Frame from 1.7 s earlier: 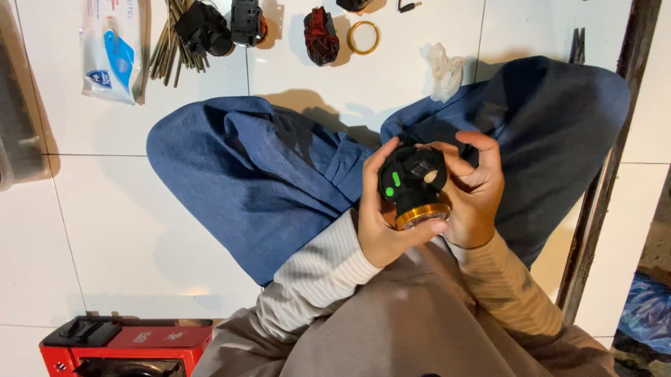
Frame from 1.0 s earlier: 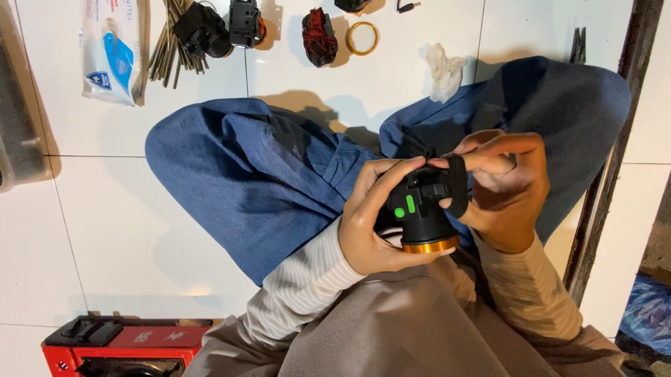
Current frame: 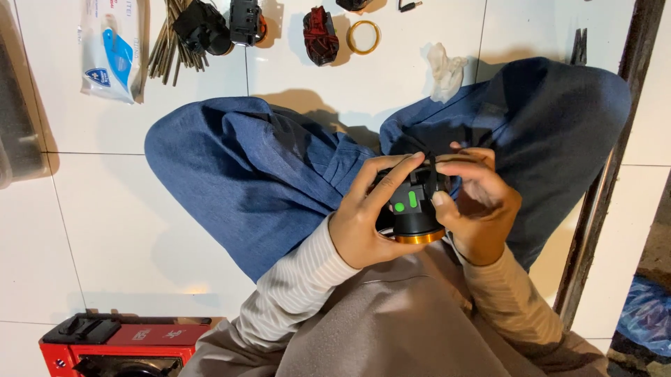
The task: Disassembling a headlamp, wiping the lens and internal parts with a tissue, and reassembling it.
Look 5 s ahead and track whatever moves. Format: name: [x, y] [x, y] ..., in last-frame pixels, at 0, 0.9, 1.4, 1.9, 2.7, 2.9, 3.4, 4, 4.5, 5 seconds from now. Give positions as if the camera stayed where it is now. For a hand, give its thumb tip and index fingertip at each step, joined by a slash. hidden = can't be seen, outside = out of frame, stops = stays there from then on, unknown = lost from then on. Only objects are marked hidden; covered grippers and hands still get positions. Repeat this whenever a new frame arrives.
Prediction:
black headlamp with gold rim and green buttons: [415, 202] [409, 154] [382, 31] outside [412, 3] [412, 8] [412, 12] [410, 7] [415, 6] outside
black charging cable: [406, 7] [406, 7] [406, 1] outside outside outside outside outside outside outside
left hand: [434, 230]/[421, 154] [434, 183]/[421, 101] outside outside [426, 24]/outside [425, 29]/outside [427, 31]/outside [428, 24]/outside [438, 15]/outside outside
right hand: [430, 186]/[438, 167] [430, 141]/[438, 89] [396, 43]/[402, 40] outside outside outside outside outside outside outside

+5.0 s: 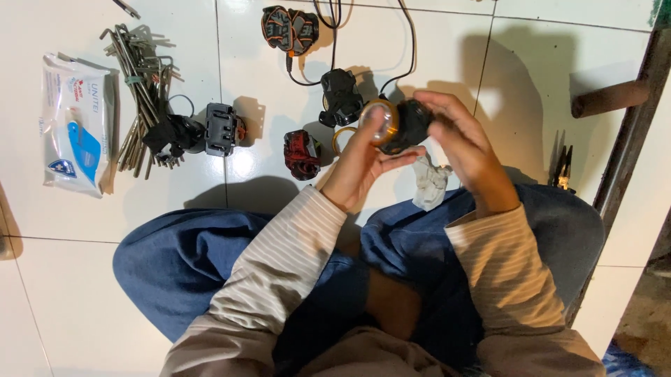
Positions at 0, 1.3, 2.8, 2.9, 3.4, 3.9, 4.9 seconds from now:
black headlamp with gold rim and green buttons: [398, 124] [413, 48] stops
black charging cable: [383, 91] [447, 52] stops
gold bezel ring: [345, 140] [345, 140] [384, 149] [383, 147] [400, 146] [406, 142] [412, 136]
clear round lens: hidden [347, 141] [382, 145] [382, 143] [368, 144] stops
crumpled white tissue: [430, 182] [426, 179] [417, 143] [417, 144] [432, 135] [428, 144] [442, 129]
left hand: [378, 109]/[406, 115] [399, 201]/[390, 189] [362, 136]/[381, 131] [361, 135]/[377, 131] [347, 126]/[370, 116] [389, 147]/[392, 117] [339, 121]/[360, 108]
right hand: [428, 124]/[418, 91] [411, 185]/[435, 151] [422, 134]/[412, 125] [423, 127]/[409, 125] [412, 129]/[417, 124] [415, 133]/[417, 134] [429, 125]/[432, 118]

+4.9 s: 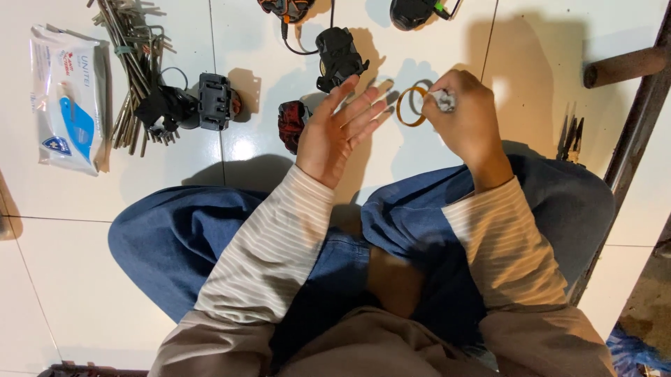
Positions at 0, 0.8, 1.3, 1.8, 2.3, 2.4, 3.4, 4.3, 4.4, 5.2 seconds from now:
gold bezel ring: [412, 106] [406, 122] [400, 136] stops
clear round lens: [365, 113] [385, 117] [368, 127] hidden hidden hidden hidden hidden hidden hidden
crumpled white tissue: [445, 101] [416, 133] [434, 111] [343, 128] [347, 118] [352, 115] [364, 113] [383, 109] [380, 105] [376, 112]
left hand: [335, 89]/[357, 78] [341, 89]/[385, 69] [313, 70]/[408, 59] [313, 64]/[399, 53] [321, 69]/[402, 57] [322, 69]/[409, 60] [348, 67]/[389, 44] [354, 78]/[389, 53] [358, 79]/[392, 59] [346, 76]/[384, 53]
right hand: [430, 96]/[434, 89] [378, 144]/[391, 93] [452, 124]/[444, 95] [354, 141]/[348, 127] [352, 132]/[352, 126] [368, 122]/[361, 118] [374, 118]/[360, 116] [398, 109]/[375, 109] [388, 106]/[370, 103] [388, 112]/[365, 109]

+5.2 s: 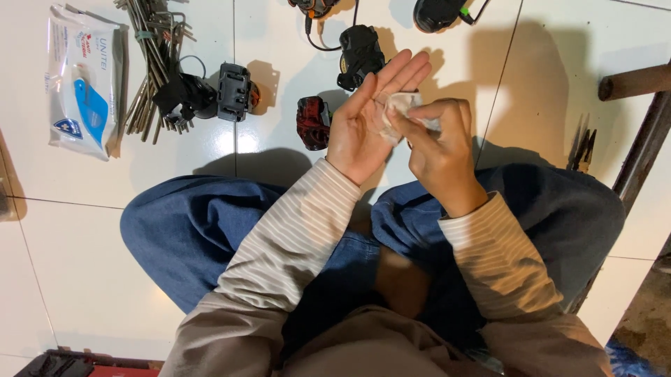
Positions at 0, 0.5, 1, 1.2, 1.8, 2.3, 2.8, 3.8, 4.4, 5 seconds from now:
clear round lens: hidden hidden hidden hidden hidden [377, 101] hidden hidden hidden [376, 141]
crumpled white tissue: [401, 113] [388, 117] [386, 117] [400, 116] [393, 121] [433, 110] [408, 125] [404, 158] [372, 137] [490, 133]
left hand: [372, 75]/[409, 54] [369, 71]/[409, 56] [360, 69]/[409, 58] [371, 69]/[406, 54] [386, 75]/[408, 57] [372, 65]/[402, 42] [383, 72]/[412, 45] [345, 62]/[407, 41] [349, 66]/[404, 42] [352, 76]/[408, 42]
right hand: [411, 114]/[390, 110] [395, 129]/[372, 117] [395, 127]/[372, 116] [403, 122]/[385, 115] [399, 127]/[375, 121] [438, 117]/[434, 101] [410, 123]/[409, 104] [399, 149]/[392, 135] [377, 140]/[368, 131] [477, 101]/[494, 80]

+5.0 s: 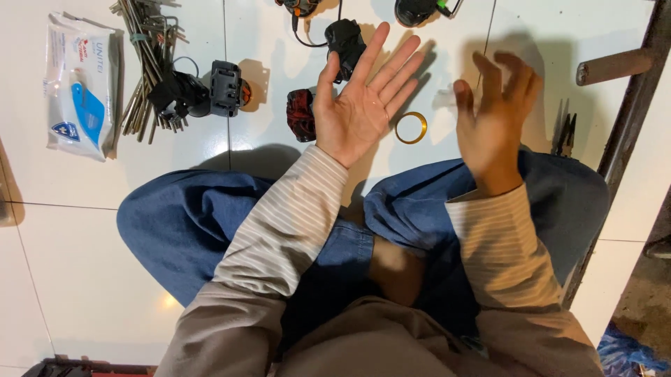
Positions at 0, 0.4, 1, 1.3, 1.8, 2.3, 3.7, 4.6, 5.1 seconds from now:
clear round lens: [363, 124] hidden hidden hidden hidden [375, 147] [332, 222] [420, 229] [433, 239]
headlamp with red strap: [301, 115] [301, 115] [301, 115] [301, 115] [301, 115] [301, 115] hidden [318, 88] [367, 162]
left hand: [336, 59]/[388, 28] [390, 108]/[402, 68] [383, 99]/[405, 64] [372, 91]/[401, 56] [366, 85]/[405, 54] [310, 89]/[378, 57] [239, 123]/[274, 94] [334, 114]/[327, 79] [347, 165]/[360, 121]
right hand: [458, 82]/[472, 61] [414, 91]/[432, 43] [419, 83]/[446, 39] [424, 81]/[454, 39] [456, 73]/[484, 31] [363, 178]/[379, 127] [330, 235]/[342, 186] [430, 248]/[419, 203] [416, 260]/[442, 208]

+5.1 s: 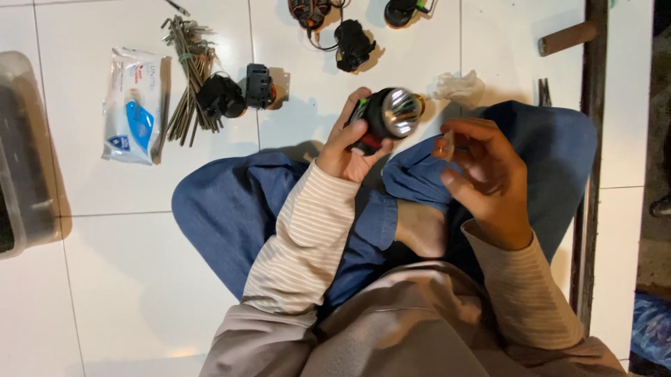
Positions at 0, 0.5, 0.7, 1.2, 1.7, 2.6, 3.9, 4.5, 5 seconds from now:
gold bezel ring: [418, 105] [418, 105] [418, 105] [418, 105] [418, 105] [418, 105] [418, 105] [427, 98] [413, 126]
clear round lens: [448, 150] [412, 152] [422, 159] [424, 155] [429, 160] [421, 140] [380, 134] [377, 129] [390, 133]
headlamp with red strap: [382, 117] [396, 150] [400, 151] [406, 152] [403, 153] [409, 142] [384, 135] [380, 130] [388, 133]
left hand: [367, 119]/[371, 88] [380, 162]/[390, 119] [392, 165]/[394, 122] [394, 159]/[404, 124] [402, 172]/[396, 128] [418, 149]/[414, 106] [384, 129]/[383, 123] [384, 129]/[379, 117] [416, 156]/[393, 117]
right hand: [437, 170]/[450, 124] [417, 172]/[435, 121] [414, 178]/[424, 129] [421, 180]/[434, 129] [417, 184]/[432, 134] [413, 145]/[424, 117] [416, 111]/[420, 84] [416, 109]/[427, 87] [402, 149]/[419, 93]

